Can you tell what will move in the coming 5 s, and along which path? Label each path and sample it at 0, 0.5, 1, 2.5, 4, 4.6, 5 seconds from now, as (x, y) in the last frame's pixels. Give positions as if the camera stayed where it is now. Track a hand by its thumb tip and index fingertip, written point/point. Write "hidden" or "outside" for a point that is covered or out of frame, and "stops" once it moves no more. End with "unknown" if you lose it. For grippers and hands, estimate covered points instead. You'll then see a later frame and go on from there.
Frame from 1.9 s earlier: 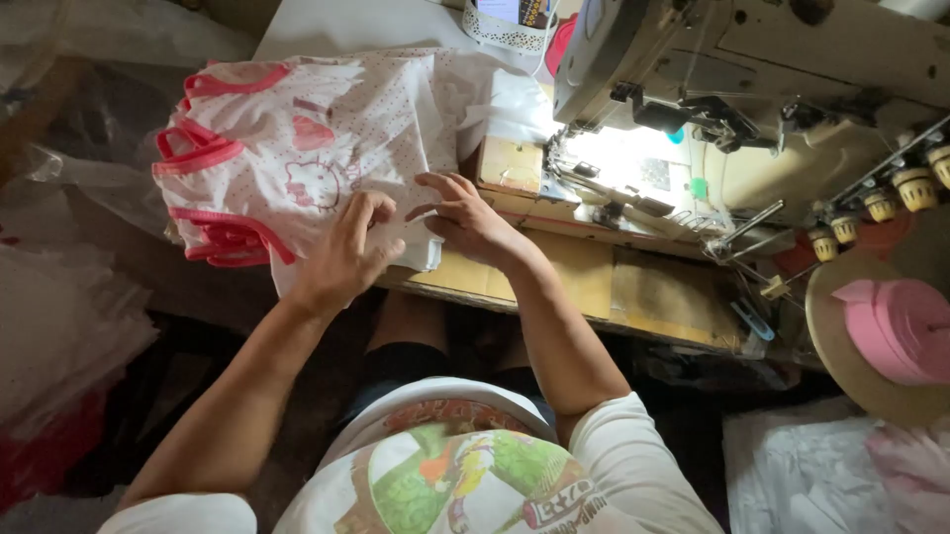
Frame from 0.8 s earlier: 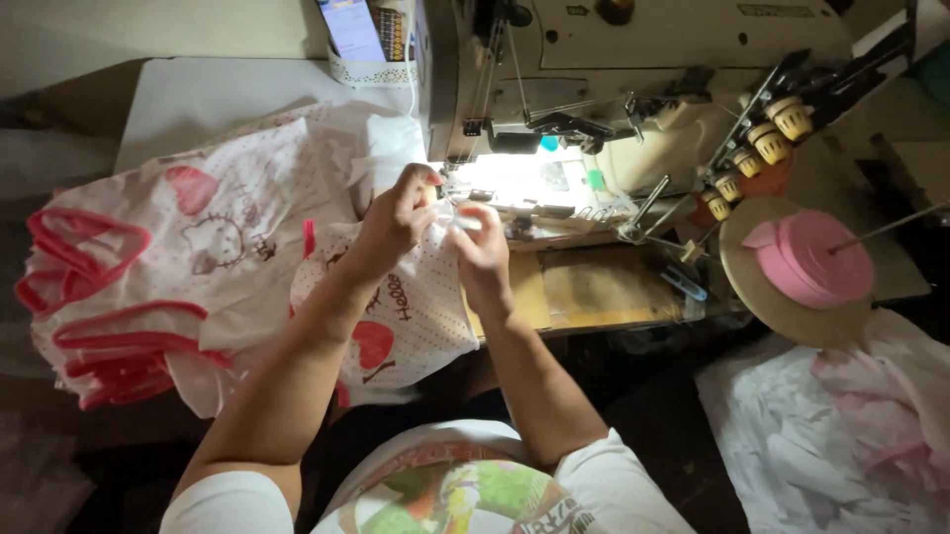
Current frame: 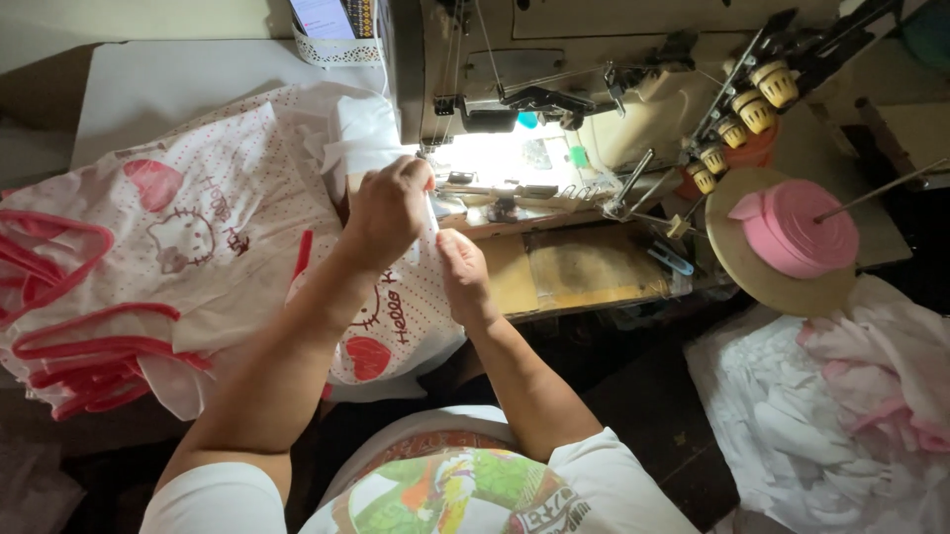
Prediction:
white Hello Kitty shirt with pink trim: (389, 309) (380, 299) (406, 292) (375, 241) (396, 245) (395, 235) (401, 245)
left hand: (411, 185)/(429, 194) (425, 239)/(424, 218) (443, 219)/(421, 179) (310, 173)/(321, 155) (356, 347)/(385, 321) (355, 300)/(369, 286) (404, 149)/(397, 139)
right hand: (441, 230)/(426, 244) (441, 254)/(434, 267) (447, 222)/(440, 238) (441, 237)/(437, 251) (464, 257)/(453, 255) (450, 257)/(451, 271) (448, 261)/(448, 279)

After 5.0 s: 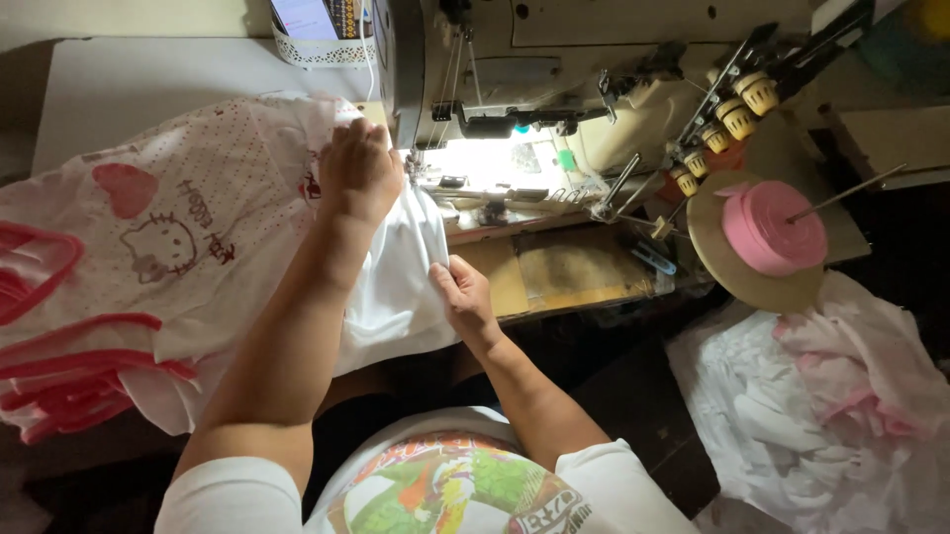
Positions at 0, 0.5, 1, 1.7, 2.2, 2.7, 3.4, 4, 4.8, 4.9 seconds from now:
left hand: (390, 152)/(382, 142) (388, 155)/(376, 119) (387, 155)/(375, 120) (374, 149)/(382, 119) (374, 159)/(380, 127) (351, 340)/(379, 314) (346, 333)/(373, 298) (383, 157)/(380, 140) (384, 158)/(372, 138) (385, 156)/(371, 137)
right hand: (437, 265)/(437, 283) (437, 268)/(440, 289) (436, 269)/(441, 290) (439, 272)/(449, 285) (450, 267)/(452, 271) (456, 266)/(443, 263) (445, 271)/(441, 278) (438, 274)/(437, 287) (852, 50)/(858, 36) (834, 55)/(848, 40)

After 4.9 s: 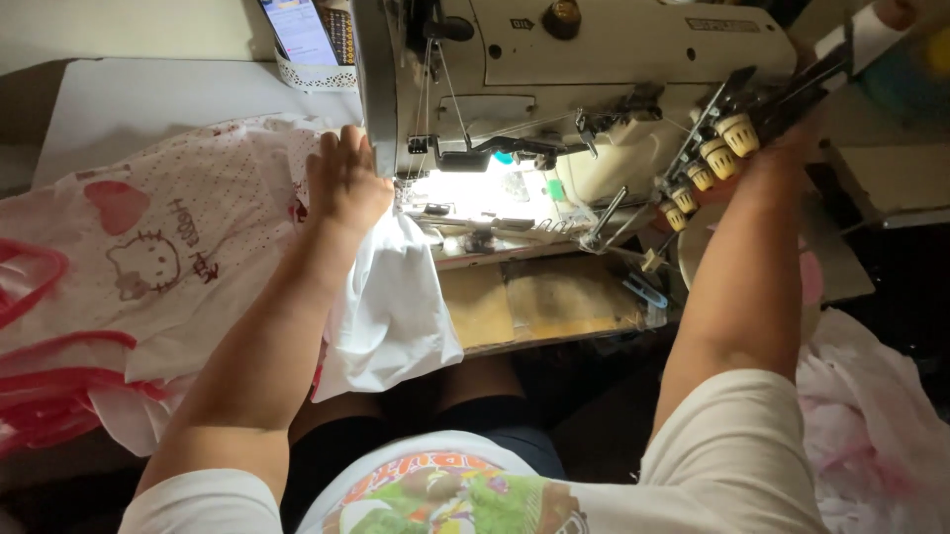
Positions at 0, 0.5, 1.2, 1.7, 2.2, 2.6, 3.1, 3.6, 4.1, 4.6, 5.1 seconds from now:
white Hello Kitty shirt with pink trim: (383, 279) (384, 274) (381, 266) (390, 261) (376, 239) (372, 252) (336, 220) (327, 211) (278, 163) (296, 182) (296, 182)
white Hello Kitty shirt with pink trim: (128, 267) (128, 267) (128, 267) (128, 267) (128, 267) (128, 267) (128, 267) (128, 267) (128, 267) (94, 268) (268, 414)
left hand: (378, 174)/(366, 156) (373, 174)/(360, 151) (371, 167)/(372, 145) (383, 163)/(372, 131) (373, 310)/(384, 303) (322, 309)/(339, 303) (412, 274)/(412, 238) (308, 221)/(305, 196) (142, 272)/(155, 270) (219, 293)/(213, 283) outside/(127, 532)
right hand: (822, 88)/(836, 73) (807, 112)/(835, 97) (427, 260)/(429, 281) (428, 265)/(438, 285) (431, 272)/(431, 291) (429, 266)/(425, 281) (424, 252)/(420, 267) (353, 295)/(361, 294) (249, 171)/(257, 175) (220, 286)/(211, 256) (412, 338)/(398, 329)

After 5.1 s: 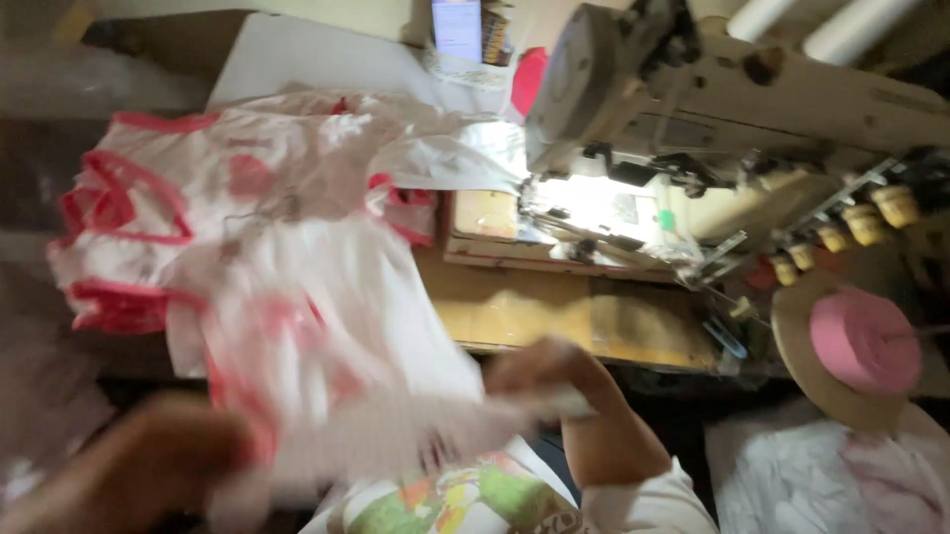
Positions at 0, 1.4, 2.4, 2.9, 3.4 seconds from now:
white Hello Kitty shirt with pink trim: (349, 371) (424, 302) (445, 294) (429, 272) (483, 239)
left hand: (218, 439)/(248, 442) (519, 248)/(519, 238) (407, 316)/(425, 299) (409, 245)/(429, 235) (461, 315)/(477, 302)
right hand: (503, 332)/(488, 320) (520, 268)/(511, 275) (540, 281)/(543, 271) (521, 274)/(514, 286) (542, 253)/(539, 257)

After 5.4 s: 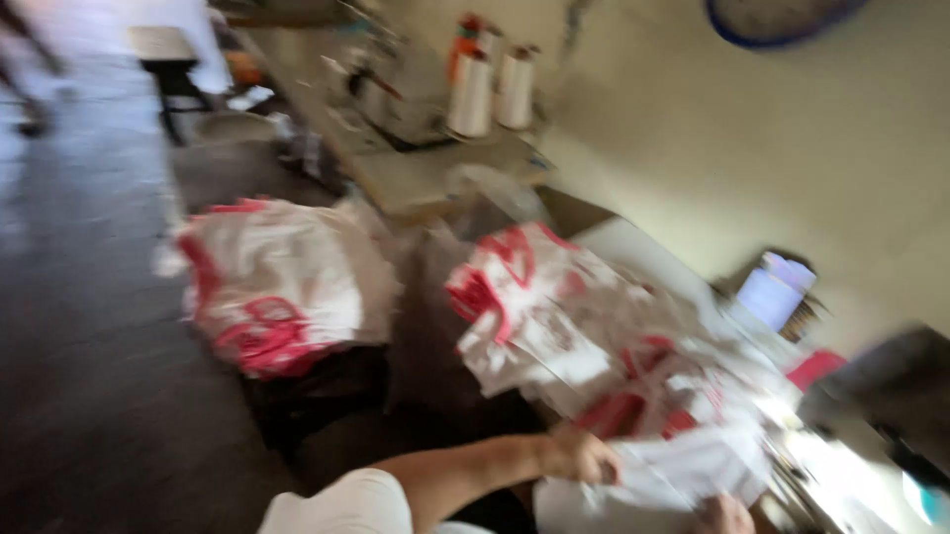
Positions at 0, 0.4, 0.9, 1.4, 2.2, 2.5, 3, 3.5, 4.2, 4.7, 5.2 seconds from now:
white Hello Kitty shirt with pink trim: (668, 438) (701, 456) (690, 439) (689, 431) (719, 405) (706, 390) (736, 371) (730, 315) (729, 333) stops
white Hello Kitty shirt with pink trim: (531, 309) (531, 309) (531, 309) (531, 309) (531, 309) (531, 309) (531, 309) (531, 309) (568, 307) (622, 467) (645, 462)
left hand: (591, 474)/(621, 480) (603, 492)/(631, 498) (625, 456)/(654, 461) (666, 416)/(697, 422) (695, 357)/(716, 363) (733, 480)/(744, 473) (740, 471)/(735, 462) (639, 355)/(639, 350) (570, 352)/(583, 331) (599, 359)/(606, 367) (758, 443)/(765, 435)
right hand: (688, 511)/(695, 497) (748, 516)/(743, 519) (744, 485)/(732, 492) (745, 486)/(734, 491) (741, 480)/(733, 487) (747, 480)/(736, 487) (734, 486)/(724, 484) (720, 497)/(713, 487) (659, 382)/(658, 387) (790, 503)/(786, 500) (758, 479)/(775, 477)

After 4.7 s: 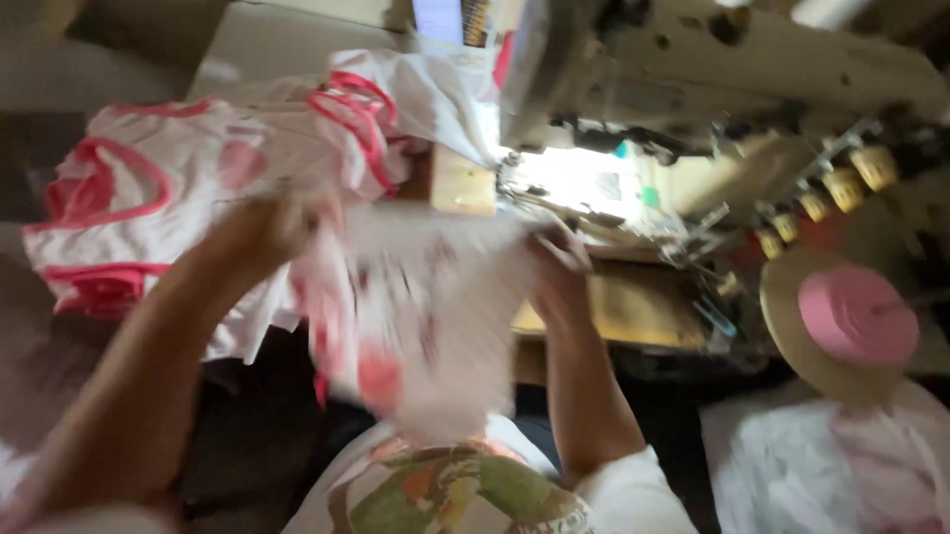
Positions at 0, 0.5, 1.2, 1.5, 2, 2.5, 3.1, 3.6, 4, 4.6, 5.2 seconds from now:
white Hello Kitty shirt with pink trim: (416, 311) (430, 289) (416, 287) (432, 282) (446, 273) (434, 266) (442, 256) (440, 249) (442, 247) (450, 246) (448, 208)
left hand: (310, 245)/(324, 246) (492, 199)/(493, 188) (501, 238)/(503, 204) (511, 227)/(502, 181) (401, 297)/(413, 279) (390, 239)/(414, 221) (431, 310)/(456, 279) (431, 285)/(454, 271) (428, 318)/(444, 307) (427, 298)/(450, 277) (420, 186)/(443, 172)
right hand: (533, 241)/(528, 244) (506, 236)/(516, 225) (504, 253)/(491, 262) (513, 234)/(502, 244) (523, 253)/(525, 241) (497, 257)/(490, 271) (518, 251)/(517, 244) (499, 244)/(494, 254) (507, 232)/(499, 242) stops

